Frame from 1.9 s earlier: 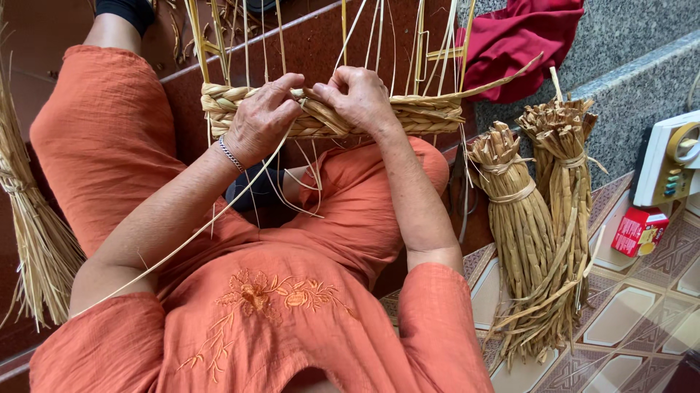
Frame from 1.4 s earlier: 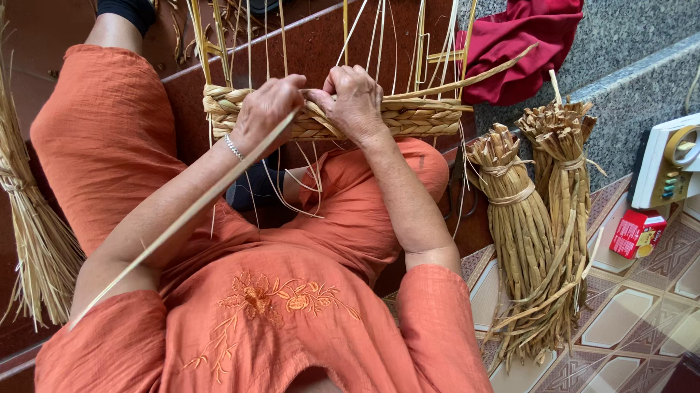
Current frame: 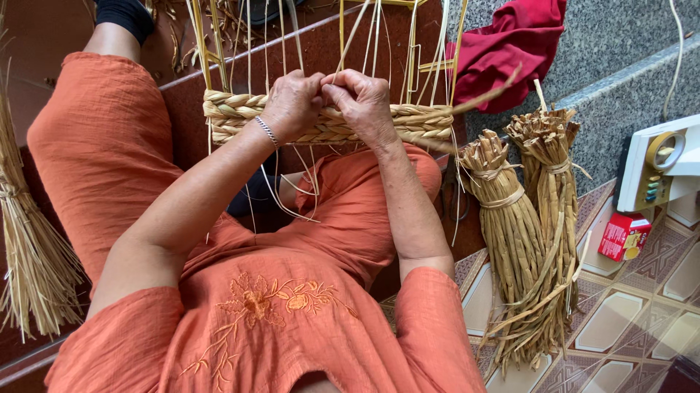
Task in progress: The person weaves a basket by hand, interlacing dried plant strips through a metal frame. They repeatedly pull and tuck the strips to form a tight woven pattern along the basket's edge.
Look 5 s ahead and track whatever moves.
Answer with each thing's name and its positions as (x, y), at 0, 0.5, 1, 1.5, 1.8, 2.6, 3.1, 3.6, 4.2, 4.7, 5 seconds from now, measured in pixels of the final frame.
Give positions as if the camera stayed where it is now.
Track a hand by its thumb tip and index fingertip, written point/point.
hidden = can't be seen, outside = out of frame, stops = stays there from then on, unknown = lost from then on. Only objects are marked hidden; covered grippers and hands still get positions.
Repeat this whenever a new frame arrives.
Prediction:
yellow metal basket frame with woven band: (330, 96) (329, 98) (331, 100) (332, 91) (335, 90) (344, 79) (350, 107) (341, 62) (340, 73) (334, 86) (331, 94)
long dried plant strip: hidden hidden hidden hidden hidden hidden outside outside (376, 28) (564, 164) (492, 115)
left hand: (321, 97)/(317, 86) (326, 100)/(316, 95) (325, 86)/(326, 84) (199, 85)/(199, 84) (230, 91)/(237, 99) outside outside (149, 25)/(145, 15) (225, 137)/(222, 118) (323, 80)/(324, 66) (317, 93)/(313, 85)
right hand: (327, 89)/(322, 83) (331, 95)/(348, 94) (343, 103)/(356, 111) (348, 99)/(357, 100) (351, 93)/(361, 100) (364, 114)/(371, 122) (369, 137)/(373, 144) (375, 83)/(378, 90) (525, 70)/(518, 56) (645, 37)/(642, 37) (356, 80)/(362, 87)

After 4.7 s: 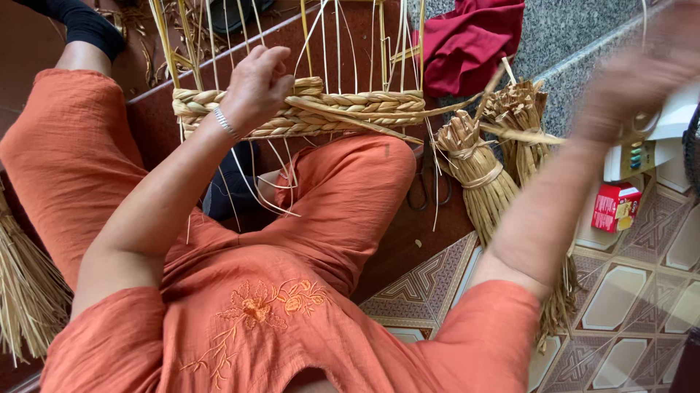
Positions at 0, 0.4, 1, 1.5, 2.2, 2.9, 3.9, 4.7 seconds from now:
yellow metal basket frame with woven band: (300, 85) (297, 93) (297, 95) (298, 95) (297, 95) (296, 93) (296, 102) (297, 95)
long dried plant strip: (525, 135) (454, 98) (440, 90) (445, 93) (455, 94) (446, 106) (441, 125) (442, 123)
left hand: (288, 80)/(287, 66) (283, 93)/(278, 86) (281, 98)/(276, 93) (279, 89)/(272, 47) (305, 96)/(298, 96) (302, 81)/(299, 87) (308, 72)/(294, 75) (160, 87)/(159, 84)
right hand: (579, 3)/(577, 4) (320, 77)/(327, 84) (290, 95)/(307, 88) (330, 127)/(343, 111) (347, 36)/(341, 33) (302, 62)/(296, 40) (347, 90)/(348, 105) (381, 78)/(373, 88)

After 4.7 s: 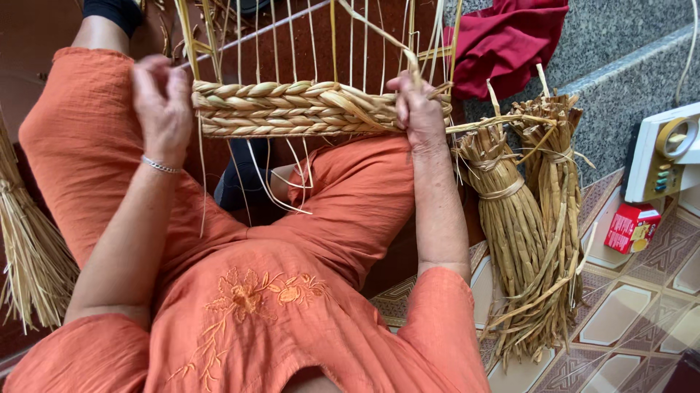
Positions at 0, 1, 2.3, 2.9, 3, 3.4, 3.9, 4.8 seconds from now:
yellow metal basket frame with woven band: (322, 83) (257, 66) (265, 82) (268, 78) (271, 81) (266, 77) (259, 73) (265, 64)
long dried plant strip: (470, 126) (424, 140) (434, 140) (440, 138) (446, 138) (450, 141) (382, 24) outside
left hand: (182, 66)/(181, 62) (108, 34)/(117, 55) (115, 32)/(129, 61) (131, 35)/(110, 27) (170, 44)/(146, 25) (285, 64)/(288, 61) (290, 72)/(288, 68) (300, 60)/(291, 56)
right hand: (412, 72)/(401, 81) (476, 90)/(452, 100) (337, 120)/(360, 129) (389, 111)/(401, 101) (362, 120)/(375, 113) (374, 133)/(380, 129) (378, 20)/(389, 19) (330, 56)/(323, 48)

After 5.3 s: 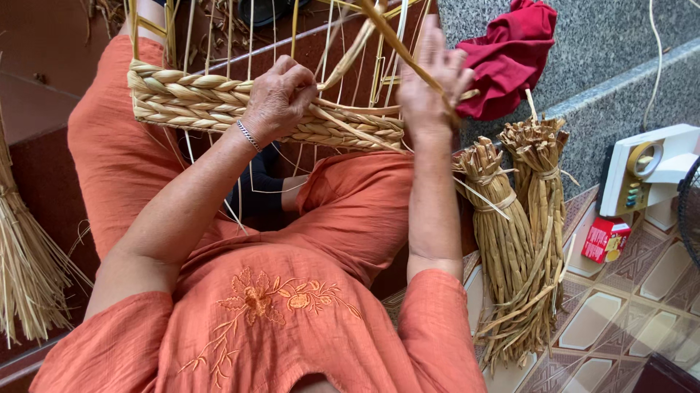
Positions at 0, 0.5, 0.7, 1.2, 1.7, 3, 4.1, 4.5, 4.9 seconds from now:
long dried plant strip: (399, 49) (544, 16) (378, 5) (424, 60) (451, 90) (446, 137) (450, 129) stops
left hand: (315, 88)/(310, 87) (315, 98)/(313, 89) (312, 88)/(300, 91) (298, 82)/(297, 81) (297, 101)/(290, 94) (306, 84)/(303, 75) (306, 88)/(303, 81) (311, 82)/(304, 70) (323, 99)/(322, 92)
right hand: (406, 57)/(437, 18) (544, 37)/outside outside (542, 82)/(551, 77) (318, 97)/(335, 93) (446, 127)/(467, 129) (339, 69)/(341, 59) (331, 81)/(330, 73) (335, 90)/(335, 73)

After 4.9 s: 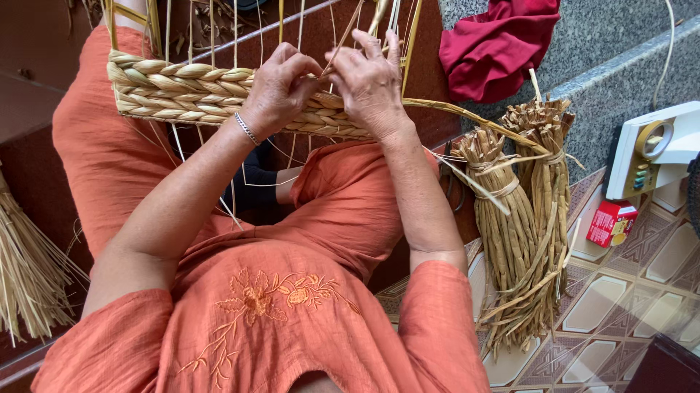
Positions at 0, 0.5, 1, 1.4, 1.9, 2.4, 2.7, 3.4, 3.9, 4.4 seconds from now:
long dried plant strip: (454, 109) (455, 112) (456, 123) (468, 129) (455, 135) (442, 80) (316, 20) (356, 24) (362, 11) (416, 38)
left hand: (317, 84)/(315, 76) (308, 97)/(299, 93) (307, 76)/(303, 76) (304, 77)/(302, 43) (306, 76)/(307, 73) (327, 97)/(323, 90) (312, 72)/(303, 61) (331, 89)/(330, 83) (324, 93)/(320, 88) (317, 97)/(314, 93)
right hand: (329, 74)/(328, 55) (319, 79)/(340, 75) (342, 104)/(355, 109) (389, 103)/(401, 116) (381, 133)/(388, 130) (446, 75)/(453, 75) (372, 35)/(372, 26) (341, 79)/(338, 62) (345, 62)/(349, 61) (338, 78)/(360, 79)

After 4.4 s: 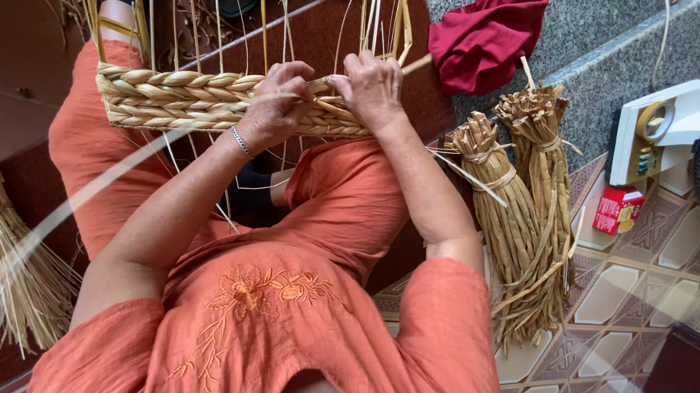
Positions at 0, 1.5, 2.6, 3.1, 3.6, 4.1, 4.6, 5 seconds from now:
long dried plant strip: (406, 33) (447, 121) (445, 121) (442, 126) (445, 126) (444, 143) (456, 140) (463, 139)
left hand: (310, 98)/(306, 94) (269, 70)/(271, 67) (315, 76)/(310, 63) (326, 87)/(329, 81) (331, 91)/(325, 86) (328, 77)/(318, 72) (323, 76)/(312, 48) (179, 53)/(178, 45)
right hand: (330, 78)/(352, 78) (370, 114)/(375, 113) (354, 65)/(358, 39) (338, 78)/(338, 75) (339, 85)/(359, 84) (344, 104)/(360, 110) (369, 107)/(391, 114) (379, 105)/(398, 109)

